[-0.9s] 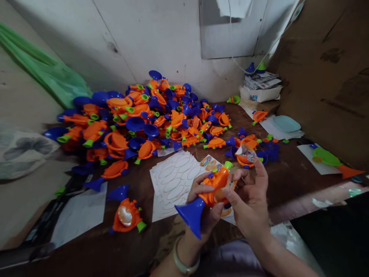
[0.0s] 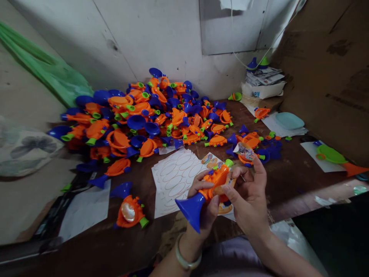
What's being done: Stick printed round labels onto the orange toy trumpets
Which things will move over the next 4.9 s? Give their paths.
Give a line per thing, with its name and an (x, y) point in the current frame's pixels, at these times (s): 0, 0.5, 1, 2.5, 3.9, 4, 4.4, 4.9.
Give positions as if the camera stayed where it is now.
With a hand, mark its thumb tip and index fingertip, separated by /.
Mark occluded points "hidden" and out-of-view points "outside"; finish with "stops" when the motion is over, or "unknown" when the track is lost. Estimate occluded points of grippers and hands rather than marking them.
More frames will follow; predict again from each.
orange toy trumpet with blue bell: (213, 184) (213, 190) (215, 191) hidden (209, 186) (209, 187) (208, 186) (206, 192)
oval cartoon picture label: (244, 152) (249, 155) (247, 152) hidden (219, 190) (219, 190) (216, 190) (210, 196)
left hand: (217, 194)/(211, 187) (213, 199)/(210, 194) (213, 201)/(210, 195) unknown
right hand: (223, 183)/(251, 157) (228, 182)/(260, 165) (228, 179)/(255, 161) (204, 215)/(207, 191) (215, 190)/(226, 183) (215, 191)/(226, 184) (214, 192)/(224, 186) (218, 182)/(220, 184)

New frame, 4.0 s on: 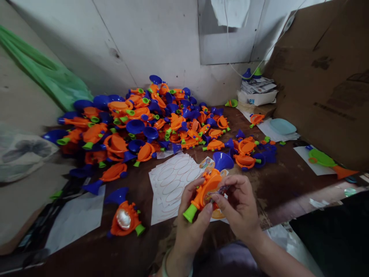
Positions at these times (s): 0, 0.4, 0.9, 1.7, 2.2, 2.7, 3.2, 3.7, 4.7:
orange toy trumpet with blue bell: (208, 189) (208, 188) (206, 192) (198, 201) (134, 216) stops
sheet of oval labels: (205, 165) (205, 165) (205, 165) (205, 165) (206, 180) (204, 179) (187, 194) (182, 205) (179, 196)
oval cartoon picture label: (217, 192) (215, 192) (210, 199) (203, 205) hidden hidden hidden hidden hidden
oval cartoon picture label: hidden hidden hidden hidden (205, 185) (203, 184) (189, 204) (195, 204) (196, 205)
orange oval label: hidden hidden hidden hidden (210, 191) (209, 191) (199, 217) (202, 212) (199, 212)
left hand: (209, 201)/(202, 183) (206, 201)/(201, 184) (207, 206)/(202, 188) (195, 219)/(190, 197) (151, 225)/(152, 204) (191, 214)/(190, 201) (176, 198)/(184, 186) (188, 201)/(188, 188) (175, 192)/(171, 182)
right hand: (214, 194)/(224, 186) (213, 194)/(223, 187) (216, 185)/(219, 186) (214, 180)/(236, 153) (222, 185)/(220, 171) (218, 171)/(216, 164) (213, 172)/(215, 162) (199, 194)/(197, 194) (206, 201)/(206, 180)

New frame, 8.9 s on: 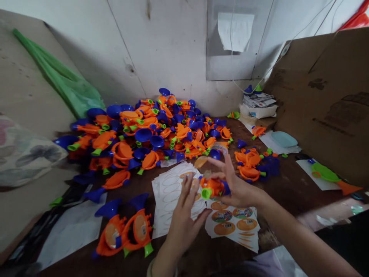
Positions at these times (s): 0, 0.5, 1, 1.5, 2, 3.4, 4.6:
orange toy trumpet with blue bell: (214, 188) (175, 207) (169, 207) (180, 207) (206, 220) (189, 211) (187, 217)
oval cartoon picture label: (219, 148) (225, 167) (228, 147) (237, 154) (205, 159) (214, 164) hidden
orange oval label: (201, 162) (206, 175) (221, 146) (224, 184) (223, 193) (198, 211) (196, 217)
blue plastic trumpet bell: (214, 156) (216, 180) (214, 155) stops
left hand: (205, 204)/(198, 181) (169, 199)/(162, 198) (164, 203)/(159, 194) (170, 209)/(169, 193) (202, 213)/(199, 195) (197, 220)/(185, 196) (190, 227)/(181, 203)
right hand: (213, 194)/(229, 152) (213, 204)/(230, 174) (228, 171)/(229, 150) (225, 185)/(239, 162) (214, 181)/(210, 169) (198, 208)/(222, 168) unknown

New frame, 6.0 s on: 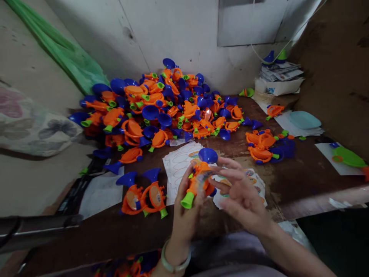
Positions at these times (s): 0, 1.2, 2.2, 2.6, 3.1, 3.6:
orange toy trumpet with blue bell: (199, 178) (205, 183) (204, 186) (205, 186) (205, 185) (206, 189)
oval cartoon picture label: (202, 182) (212, 188) (208, 190) stops
left hand: (203, 191)/(192, 169) (208, 197)/(200, 172) (206, 197)/(198, 178) (206, 197)/(197, 178) (205, 196)/(197, 179) (202, 195)/(196, 176)
right hand: (215, 201)/(218, 178) (213, 188)/(224, 185) (216, 177)/(218, 178) (216, 177)/(217, 178) (216, 176)/(217, 177) (219, 167)/(234, 146)

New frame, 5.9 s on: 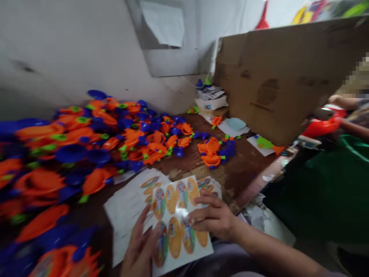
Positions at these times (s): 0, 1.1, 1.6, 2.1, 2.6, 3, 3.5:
sheet of oval labels: (179, 222) (171, 244) (173, 243) (150, 219) (155, 229) (149, 207) (145, 192)
oval cartoon picture label: (161, 243) (170, 237) (167, 244) (154, 224) (159, 207) (172, 205) (177, 126)
orange oval label: (175, 237) hidden (179, 242) (168, 230) (157, 217) (165, 225) (175, 133)
left hand: (159, 223)/(154, 210) (167, 227)/(174, 232) (158, 235)/(162, 236) (146, 221)/(131, 224) (151, 223)/(147, 224) (138, 202)/(137, 197) (142, 206)/(139, 193)
right hand: (196, 227)/(191, 232) (182, 215)/(173, 210) (164, 226)/(159, 231) (172, 243)/(157, 236) (173, 219)/(155, 220) (168, 213)/(165, 207) (179, 145)/(172, 127)

